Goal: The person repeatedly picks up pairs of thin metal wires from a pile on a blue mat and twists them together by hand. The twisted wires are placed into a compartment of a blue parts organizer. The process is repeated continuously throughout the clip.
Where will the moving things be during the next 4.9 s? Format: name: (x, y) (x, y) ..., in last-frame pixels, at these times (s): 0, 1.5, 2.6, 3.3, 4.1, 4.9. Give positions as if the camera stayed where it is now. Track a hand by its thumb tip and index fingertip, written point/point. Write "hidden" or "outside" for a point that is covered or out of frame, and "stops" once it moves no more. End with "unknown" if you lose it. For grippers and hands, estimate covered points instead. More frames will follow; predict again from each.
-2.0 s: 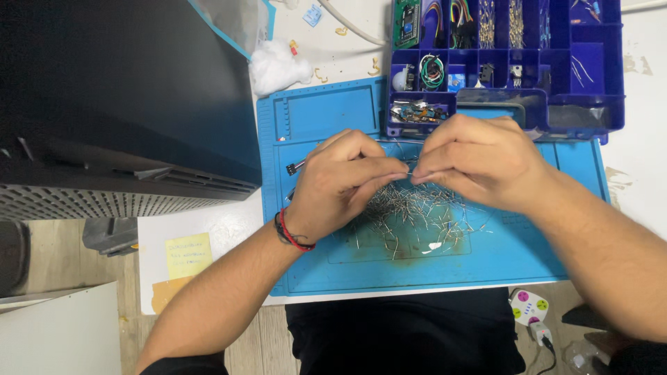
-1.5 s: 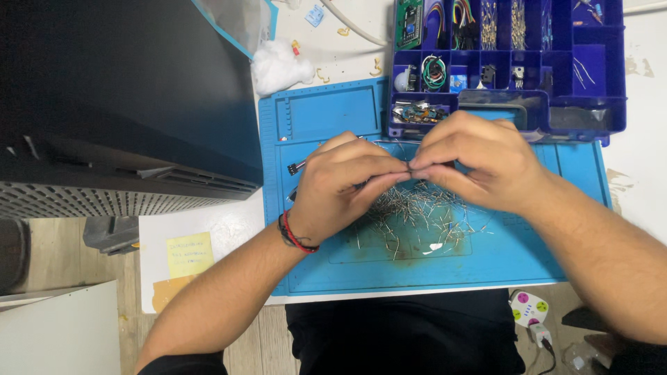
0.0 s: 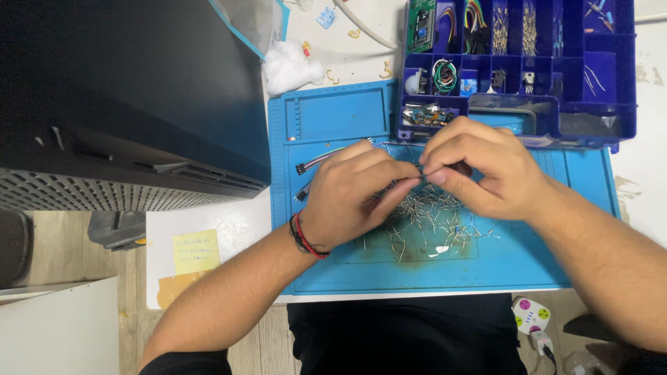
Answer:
left hand: (413, 178)/(418, 174) (409, 175)/(416, 171) (418, 180)/(431, 167) (403, 190)/(401, 179) (386, 205)/(366, 179) (411, 187)/(385, 176)
right hand: (429, 169)/(427, 174) (431, 157)/(423, 163) (438, 168)/(441, 171) (663, 21)/(649, 14) (405, 216)/(398, 191) (425, 184)/(424, 171)

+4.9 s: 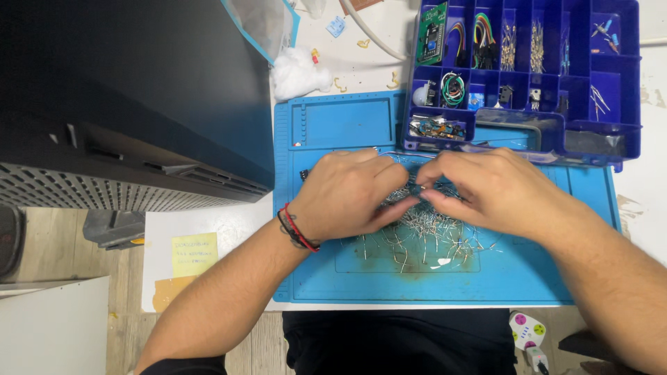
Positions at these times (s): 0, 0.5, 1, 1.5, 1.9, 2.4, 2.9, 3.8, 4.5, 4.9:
small resistor with thin wire leads: (419, 187) (424, 185) (430, 185) (430, 186) (431, 193) (433, 197) (435, 195) (431, 190) (429, 184) (429, 185)
left hand: (416, 199)/(390, 187) (417, 189)/(418, 189) (424, 193)/(429, 180) (423, 193)/(423, 188) (424, 206)/(423, 202) (429, 200)/(426, 202) (426, 200)/(436, 199) (423, 195)/(431, 188) (422, 188)/(427, 184) (420, 188)/(423, 184)
right hand: (428, 197)/(428, 184) (430, 205)/(433, 175) (436, 186)/(440, 181) (432, 185)/(439, 182) (430, 192)/(446, 189) (428, 195)/(437, 199) (427, 197)/(437, 198) (430, 188)/(436, 187) (432, 183)/(435, 181) (436, 179)/(437, 181)

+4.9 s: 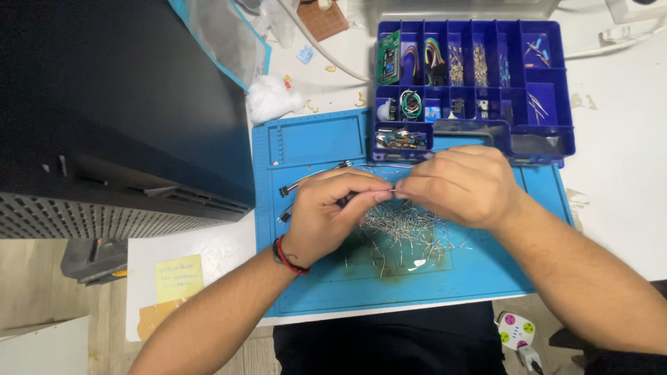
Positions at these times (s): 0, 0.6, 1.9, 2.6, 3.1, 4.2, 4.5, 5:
small resistor with thin wire leads: (394, 191) (493, 52) hidden hidden hidden hidden hidden hidden
left hand: (387, 194)/(389, 191) (361, 176)/(356, 149) (372, 203)/(368, 207) (388, 193)/(389, 189) (387, 196)/(390, 193) (384, 195)/(382, 197) (384, 195)/(381, 198) (385, 199)/(382, 192)
right hand: (399, 185)/(401, 187) (503, 63)/(512, 78) (436, 136)/(453, 143) (396, 202)/(403, 186) (400, 197)/(399, 191) (400, 199)/(398, 195) (405, 196)/(401, 196) (395, 195)/(400, 189)

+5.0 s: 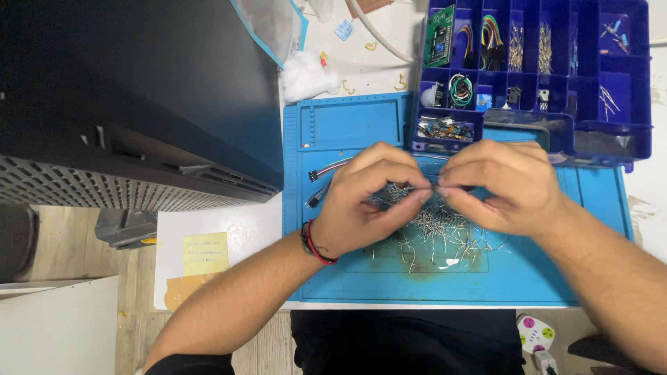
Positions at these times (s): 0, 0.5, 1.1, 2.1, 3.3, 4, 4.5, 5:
small resistor with thin wire leads: (435, 186) (437, 183) (437, 180) (438, 184) (436, 184) (437, 185) (573, 31) hidden
left hand: (429, 193)/(427, 186) (426, 186)/(425, 179) (419, 185)/(429, 177) (426, 190)/(432, 182) (420, 184)/(429, 182) (426, 185)/(431, 183) (428, 181)/(428, 164) (429, 217)/(426, 183)
right hand: (437, 189)/(444, 183) (434, 192)/(450, 176) (442, 183)/(451, 178) (440, 194)/(444, 186) (447, 186)/(443, 180) (449, 182)/(443, 181) (589, 43)/(589, 38) (540, 85)/(533, 64)

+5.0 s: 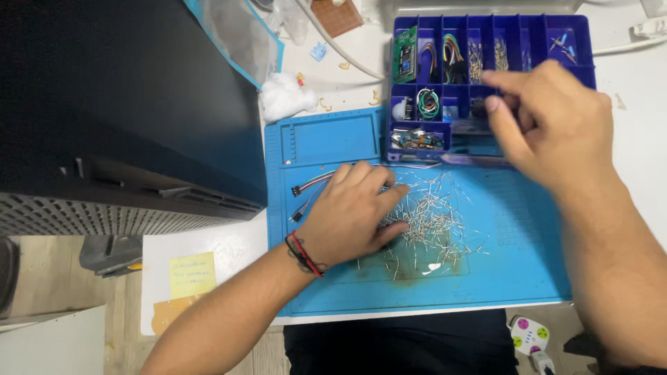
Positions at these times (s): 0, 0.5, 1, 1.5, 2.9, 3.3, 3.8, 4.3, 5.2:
left hand: (406, 226)/(401, 193) (403, 195)/(404, 194) (390, 179)/(398, 177) (395, 190)/(400, 183) (400, 195)/(403, 185) (399, 193)/(402, 183) (404, 203)/(405, 200) (400, 198)/(406, 193) (390, 196)/(396, 191)
right hand: (494, 98)/(486, 79) (421, 206)/(425, 182) (409, 191)/(407, 172) (411, 193)/(421, 185) (408, 188)/(411, 186) (407, 187)/(409, 188) (408, 196)/(412, 198) (408, 191)/(408, 191) (408, 196)/(414, 189)

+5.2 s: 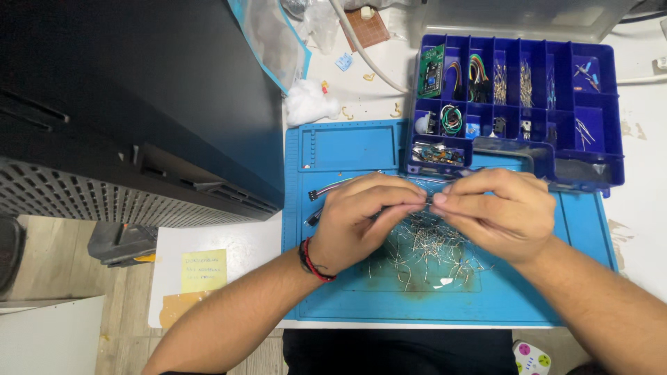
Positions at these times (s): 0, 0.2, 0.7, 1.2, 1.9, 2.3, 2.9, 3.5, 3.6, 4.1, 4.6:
small resistor with thin wire leads: (429, 203) (431, 206) (430, 211) (434, 211) (435, 212) (435, 216) (433, 213) (435, 203) (436, 202) (468, 172) (551, 78)
left hand: (417, 207)/(423, 202) (419, 211)/(423, 205) (416, 212)/(422, 208) (425, 214)/(432, 209) (425, 214)/(431, 211) (424, 210)/(429, 210) (425, 216)/(430, 212) (419, 204)/(426, 201) (418, 204)/(425, 201) (424, 212)/(412, 161) (429, 212)/(421, 200)
right hand: (432, 208)/(439, 201) (434, 208)/(442, 201) (438, 209)/(438, 208) (429, 209)/(436, 213) (428, 210)/(441, 215) (428, 214)/(437, 216) (428, 210)/(437, 214) (432, 203)/(446, 208) (434, 200)/(444, 206) (478, 167)/(485, 170) (567, 94)/(575, 98)

